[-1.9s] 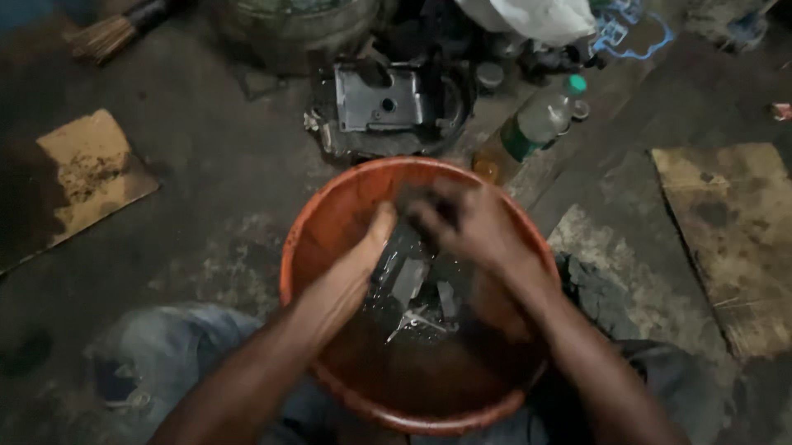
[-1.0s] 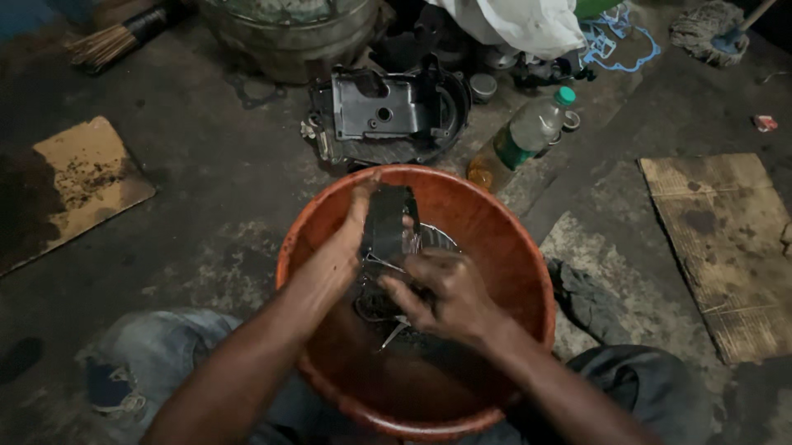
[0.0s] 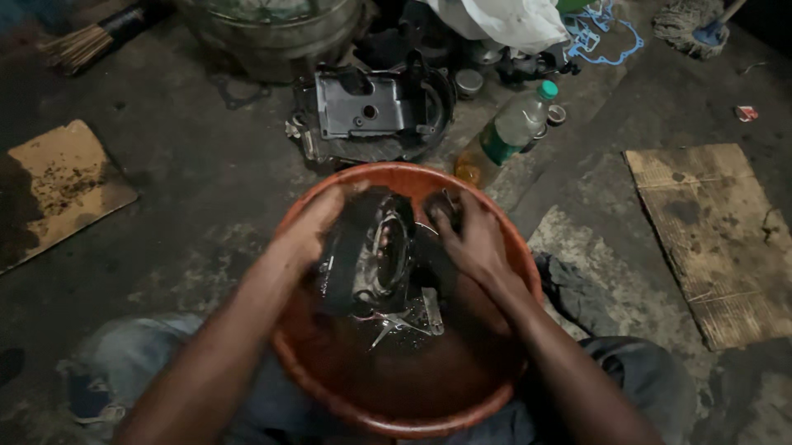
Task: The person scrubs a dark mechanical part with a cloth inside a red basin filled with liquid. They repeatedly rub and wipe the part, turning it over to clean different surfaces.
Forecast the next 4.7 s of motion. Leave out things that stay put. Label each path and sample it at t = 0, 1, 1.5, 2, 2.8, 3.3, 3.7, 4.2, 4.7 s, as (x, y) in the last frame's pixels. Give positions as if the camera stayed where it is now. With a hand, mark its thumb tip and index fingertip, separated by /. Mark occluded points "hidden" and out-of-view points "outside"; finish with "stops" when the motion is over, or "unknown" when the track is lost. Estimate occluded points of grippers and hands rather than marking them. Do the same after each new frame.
dark metal engine cover with round opening: (369, 252) (387, 264) (385, 266) (384, 266) (385, 271) (385, 276) (370, 279) (396, 279) (393, 288)
small dirty scrubbing cloth: (443, 210) (417, 220) (397, 230) (406, 220) (385, 238) (449, 213) (441, 250) (426, 217) (408, 223)
left hand: (371, 178)/(386, 191) (379, 202)/(397, 230) (371, 201)/(390, 208) (373, 203)/(391, 223) (377, 206)/(382, 221) (359, 204)/(370, 221) (352, 212)/(367, 215) (369, 223)/(383, 229) (374, 226)/(392, 232)
right hand: (438, 213)/(451, 205) (408, 209)/(422, 204) (397, 230)/(408, 212) (398, 224)/(408, 211) (388, 232)/(398, 211) (445, 211)/(448, 202) (449, 251)/(451, 246) (409, 225)/(410, 210) (411, 245)/(399, 214)

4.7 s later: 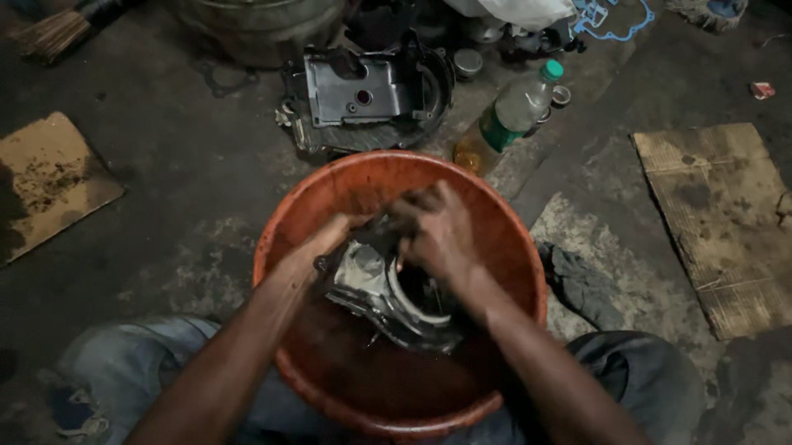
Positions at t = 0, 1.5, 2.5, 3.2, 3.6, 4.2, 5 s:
dark metal engine cover with round opening: (391, 282) (415, 282) (390, 246) (374, 228) (383, 232) (391, 228) (375, 248)
small dirty scrubbing cloth: (406, 215) (415, 210) (465, 203) (440, 237) (401, 234) (360, 268) (415, 264)
left hand: (370, 218)/(390, 224) (391, 214)/(400, 235) (347, 190)/(374, 195) (346, 176)/(333, 182) (360, 182)/(358, 175) (359, 191)/(360, 190) (348, 191)/(360, 195)
right hand: (409, 238)/(396, 206) (436, 232)/(398, 203) (466, 212)/(463, 198) (449, 248)/(454, 241) (394, 229)/(400, 216) (350, 275)/(365, 260) (424, 281)/(413, 261)

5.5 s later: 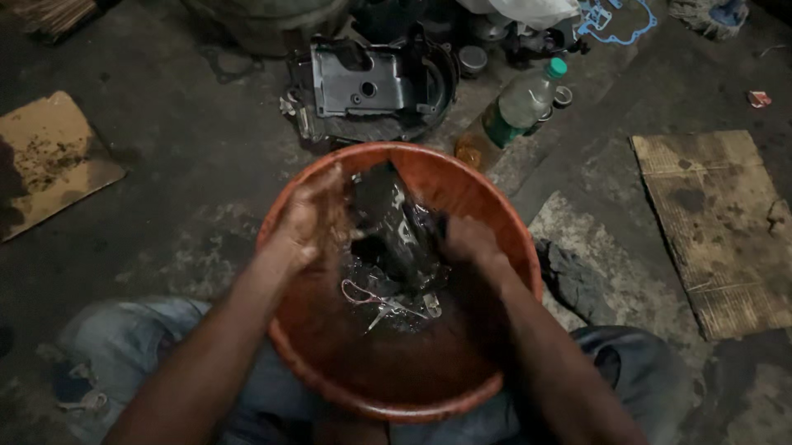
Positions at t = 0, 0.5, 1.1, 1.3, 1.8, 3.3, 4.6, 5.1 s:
dark metal engine cover with round opening: (391, 229) (389, 231) (365, 235) (368, 230) (375, 240) (376, 228) (368, 229) (369, 231)
small dirty scrubbing cloth: (438, 230) (433, 235) (401, 212) (411, 205) (406, 180) (364, 296) (385, 234) (399, 226)
left hand: (335, 168)/(354, 166) (354, 166)/(396, 190) (360, 166)/(384, 210) (356, 164)/(388, 211) (370, 167)/(398, 217) (368, 171)/(393, 211) (358, 175)/(361, 193) (367, 182)/(374, 214)
right hand: (439, 240)/(444, 231) (444, 232)/(448, 226) (398, 202)/(405, 183) (401, 207)/(406, 199) (392, 187)/(396, 172) (363, 299)/(363, 288) (386, 218)/(377, 221) (394, 234)/(388, 234)

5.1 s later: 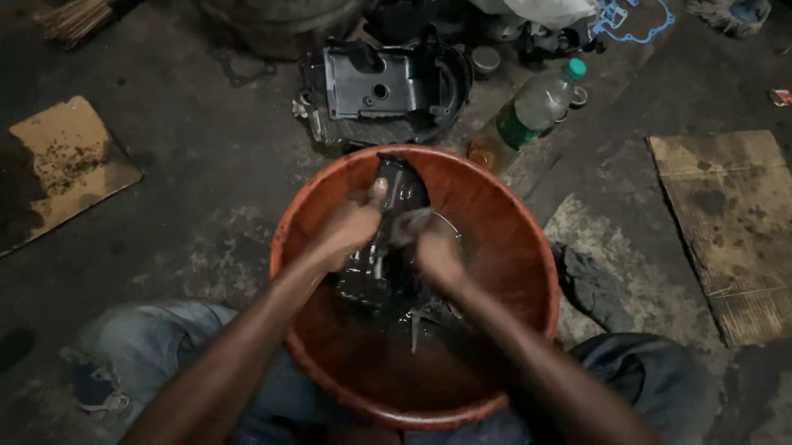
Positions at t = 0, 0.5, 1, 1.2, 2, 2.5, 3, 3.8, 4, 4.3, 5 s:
dark metal engine cover with round opening: (381, 232) (378, 231) (367, 234) (373, 232) (376, 238) (379, 235) (383, 241) (399, 229) (402, 230) (401, 231) (400, 239)
small dirty scrubbing cloth: (411, 227) (384, 251) (398, 226) (404, 209) (389, 223) (383, 287) (423, 279) (412, 230) (394, 218) (407, 206) (438, 187)
left hand: (379, 184)/(386, 215) (374, 171)/(364, 174) (362, 172)/(358, 175) (365, 178)/(371, 194) (370, 178)/(371, 216) (360, 180)/(374, 221) (372, 178)/(367, 183) (365, 172)/(409, 196) (361, 174)/(408, 199) (363, 170)/(409, 199) (380, 172)/(415, 221)
right hand: (406, 235)/(400, 235) (384, 250)/(384, 246) (392, 230)/(389, 226) (397, 207)/(408, 208) (388, 235)/(411, 201) (385, 298)/(393, 265) (448, 300)/(417, 260) (406, 240)/(411, 212) (391, 228)/(398, 203) (402, 214)/(411, 191) (420, 192)/(425, 176)

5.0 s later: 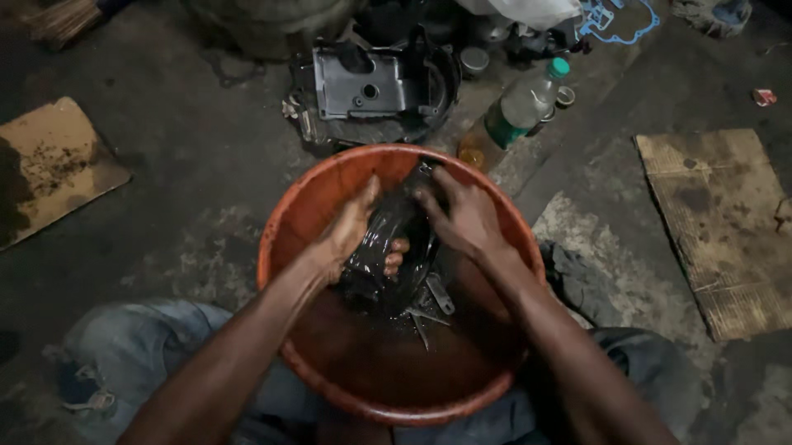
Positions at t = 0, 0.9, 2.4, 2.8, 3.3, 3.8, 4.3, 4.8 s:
dark metal engine cover with round opening: (391, 240) (398, 235) (389, 234) (380, 237) (406, 247) (405, 241) (405, 225) (406, 220)
small dirty scrubbing cloth: (428, 189) (444, 188) (440, 238) (422, 203) (390, 232) (378, 235) (356, 273) (367, 256)
left hand: (372, 174)/(405, 222) (388, 196)/(400, 219) (371, 208)/(374, 153) (362, 181)/(377, 196) (373, 188)/(379, 205) (361, 182)/(380, 218) (351, 171)/(378, 194) (345, 168)/(375, 184)
right hand: (411, 194)/(416, 178) (433, 187)/(445, 179) (444, 246)/(454, 240) (419, 211)/(425, 193) (385, 226)/(396, 214) (377, 243)/(385, 222) (360, 277)/(364, 256) (384, 284)/(359, 255)

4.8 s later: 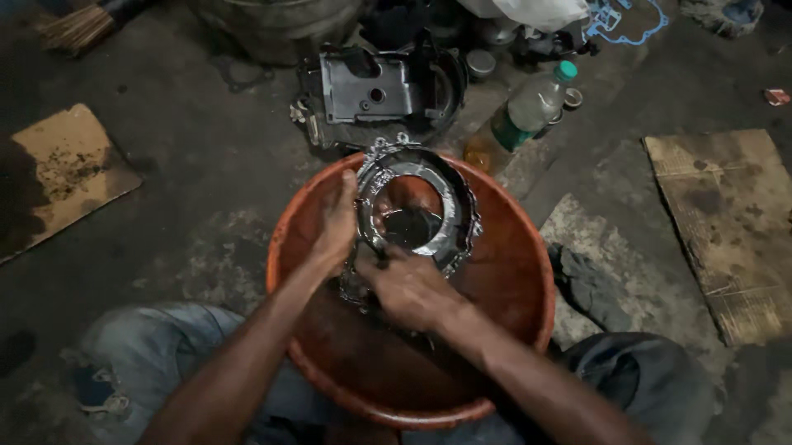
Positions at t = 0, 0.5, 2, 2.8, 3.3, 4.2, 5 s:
dark metal engine cover with round opening: (408, 222) (386, 213) (393, 221) (384, 223) (387, 241) (384, 238) (379, 237)
small dirty scrubbing cloth: (370, 258) (463, 213) (412, 241) (433, 229) (441, 246) (429, 257) (454, 245)
left hand: (347, 171)/(378, 187) (342, 166)/(354, 156) (373, 189)/(356, 178) (358, 181)/(347, 176) (370, 190)/(368, 180) (363, 188)/(368, 185) (351, 180)/(377, 182)
right hand: (387, 287)/(362, 258) (473, 222)/(472, 205) (421, 264)/(416, 231) (431, 230)/(438, 214) (447, 255)/(454, 248) (436, 276)/(412, 247) (443, 243)/(457, 244)

